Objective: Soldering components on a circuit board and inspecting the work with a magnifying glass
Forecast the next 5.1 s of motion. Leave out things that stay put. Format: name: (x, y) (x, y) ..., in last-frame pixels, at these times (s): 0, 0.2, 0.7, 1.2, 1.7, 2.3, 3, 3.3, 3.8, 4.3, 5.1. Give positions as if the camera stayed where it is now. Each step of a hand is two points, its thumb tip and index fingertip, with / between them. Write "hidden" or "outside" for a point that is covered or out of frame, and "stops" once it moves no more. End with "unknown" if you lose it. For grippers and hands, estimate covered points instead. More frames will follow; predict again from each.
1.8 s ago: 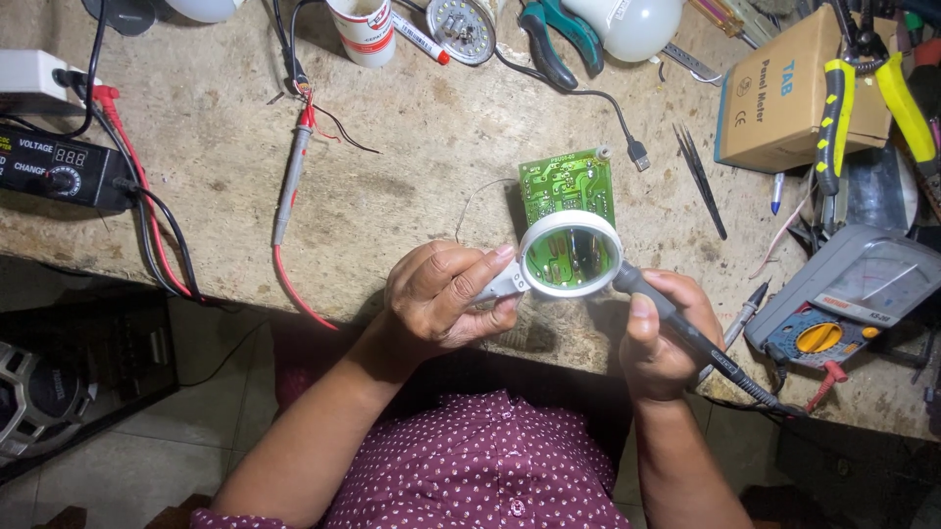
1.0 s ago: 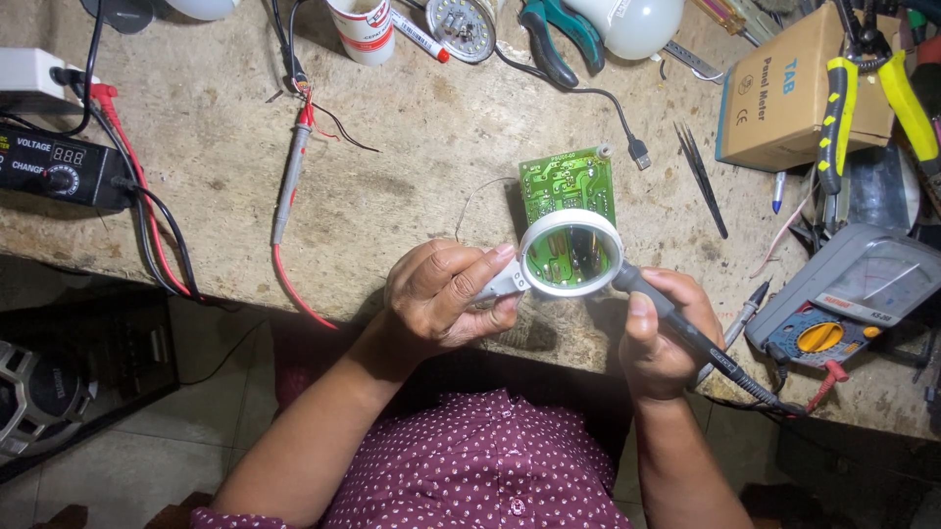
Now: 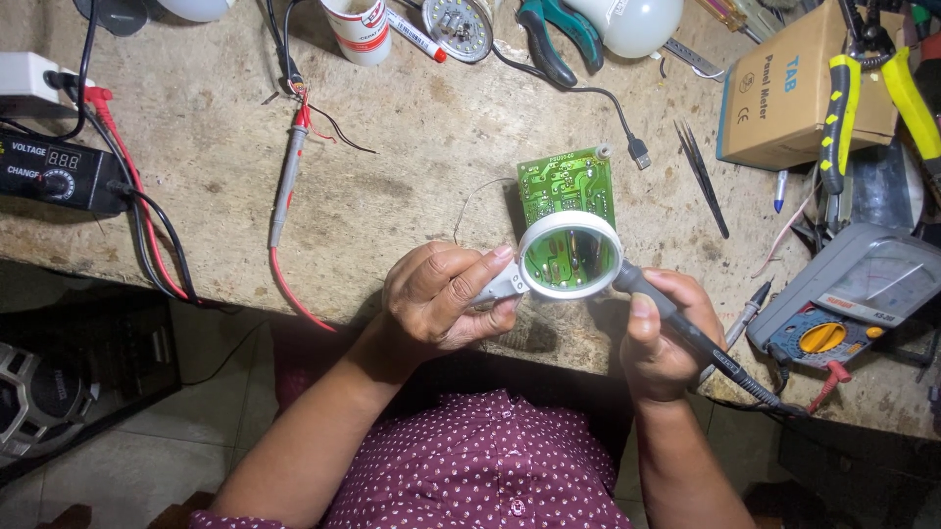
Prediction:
white magnifying glass: (559, 259) (558, 259) (558, 259) (557, 259) (559, 260) (558, 259) (559, 258) (565, 256) (565, 253) (550, 259) (535, 275)
black and grey soldering iron: (668, 309) (667, 309) (667, 310) (675, 310) (668, 310) (664, 307) (679, 306) (680, 302) (680, 303) (683, 298) (645, 240)
green circuit board: (568, 210) (568, 210) (568, 210) (568, 210) (568, 210) (568, 210) (568, 210) (568, 210) (568, 210) (568, 210) (556, 225)
left hand: (519, 298)/(509, 252) (520, 297)/(510, 251) (519, 298)/(509, 252) (518, 298)/(510, 253) (519, 298)/(511, 253) (519, 298)/(508, 252) (521, 298)/(512, 251) (526, 296)/(517, 249) (526, 289)/(518, 245) (505, 295)/(489, 249) (495, 309)/(481, 272)
right hand: (641, 294)/(651, 282) (642, 294)/(650, 281) (640, 294)/(649, 282) (652, 298)/(660, 286) (642, 294)/(651, 282) (638, 293)/(648, 279) (667, 299)/(676, 283) (674, 302)/(686, 288) (670, 303)/(684, 289) (675, 306)/(698, 288) (570, 298)/(614, 230)

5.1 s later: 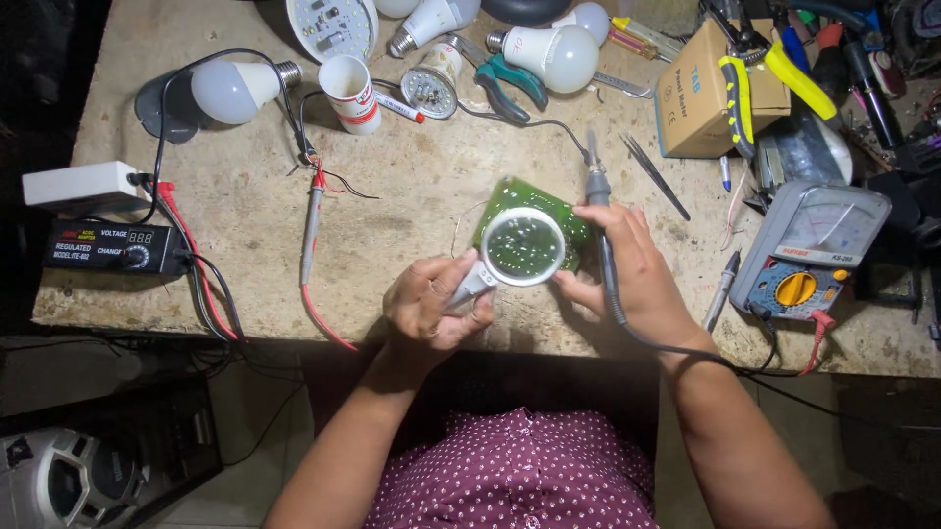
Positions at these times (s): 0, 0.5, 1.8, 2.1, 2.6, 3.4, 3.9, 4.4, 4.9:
white magnifying glass: (513, 256) (514, 249) (537, 257) (536, 255) (535, 254) (536, 254) (522, 261) (486, 260) (504, 263)
black and grey soldering iron: (601, 217) (609, 197) (617, 316) (617, 315) (612, 317) (611, 316) (741, 342) outside outside
left hand: (487, 291)/(469, 260) (492, 287)/(471, 253) (510, 293)/(491, 254) (509, 291)/(491, 253) (507, 290)/(489, 253) (507, 290)/(489, 253) (501, 296)/(479, 261) (465, 285)/(462, 262) (481, 290)/(483, 267)
right hand: (553, 279)/(574, 214) (569, 264)/(582, 191) (594, 324)/(613, 301) (596, 319)/(613, 301) (590, 323)/(605, 304) (591, 325)/(607, 304) (740, 357)/(755, 342) outside outside

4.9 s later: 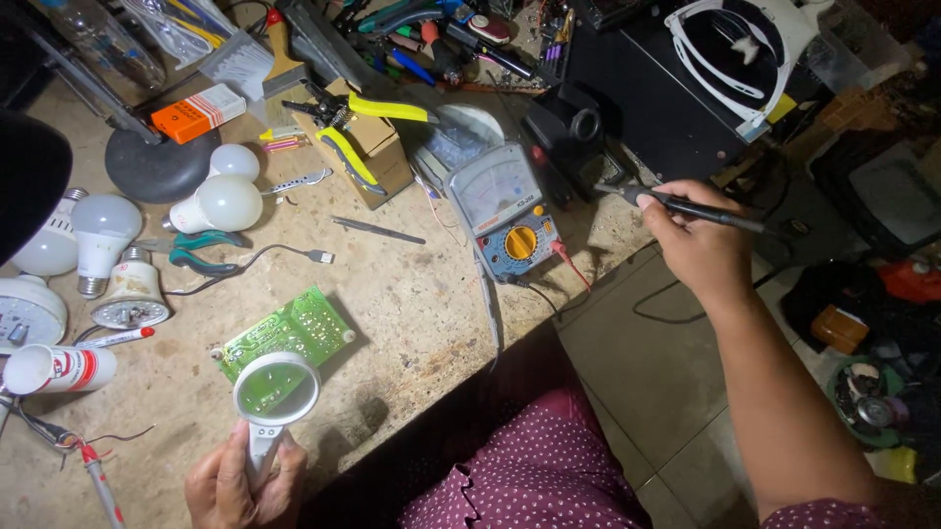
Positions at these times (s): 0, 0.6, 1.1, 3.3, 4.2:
white magnifying glass: (273, 403) (270, 406) (271, 404) (383, 320) (415, 328)
black and grey soldering iron: (678, 204) (688, 199) (702, 172) (615, 140) (615, 140)
small plastic bottle with blue label: hidden hidden hidden (722, 309) (616, 268)
left hand: (273, 438)/(244, 428) (273, 440)/(274, 437) (270, 439)/(237, 432) (391, 345)/(398, 359) (421, 365)/(393, 346)
right hand: (648, 198)/(653, 197) (667, 204)/(673, 185) (690, 162)/(698, 162) (737, 315)/(743, 283) (641, 245)/(588, 242)

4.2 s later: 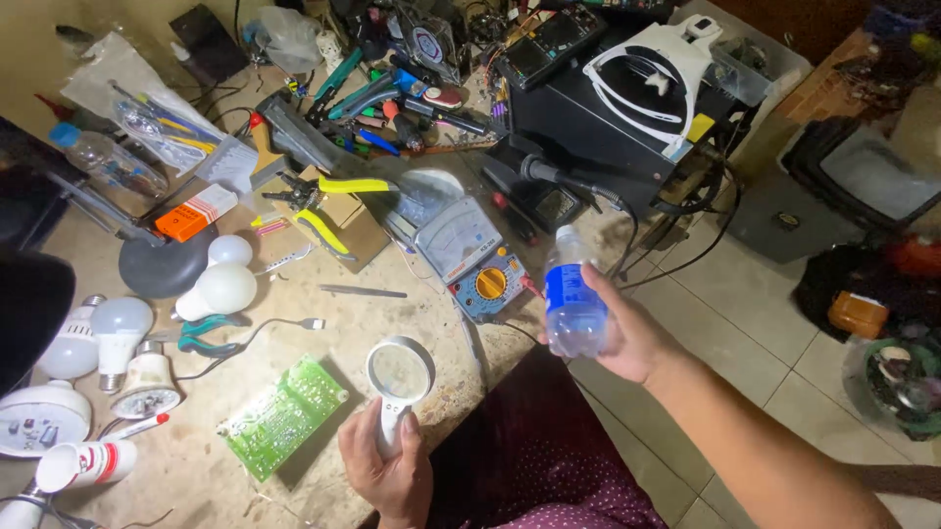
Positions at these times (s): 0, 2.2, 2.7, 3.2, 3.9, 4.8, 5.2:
black and grey soldering iron: (559, 176) (559, 176) (559, 176) (559, 176) (609, 216) (633, 195) (643, 193)
small plastic bottle with blue label: (573, 298) (585, 325) hidden hidden hidden hidden hidden
right hand: (585, 275)/(549, 276) (572, 331)/(586, 322) (561, 337)/(565, 326) (604, 302)/(595, 287) (607, 216)/(603, 214) (638, 189)/(627, 194) (649, 191)/(637, 186)

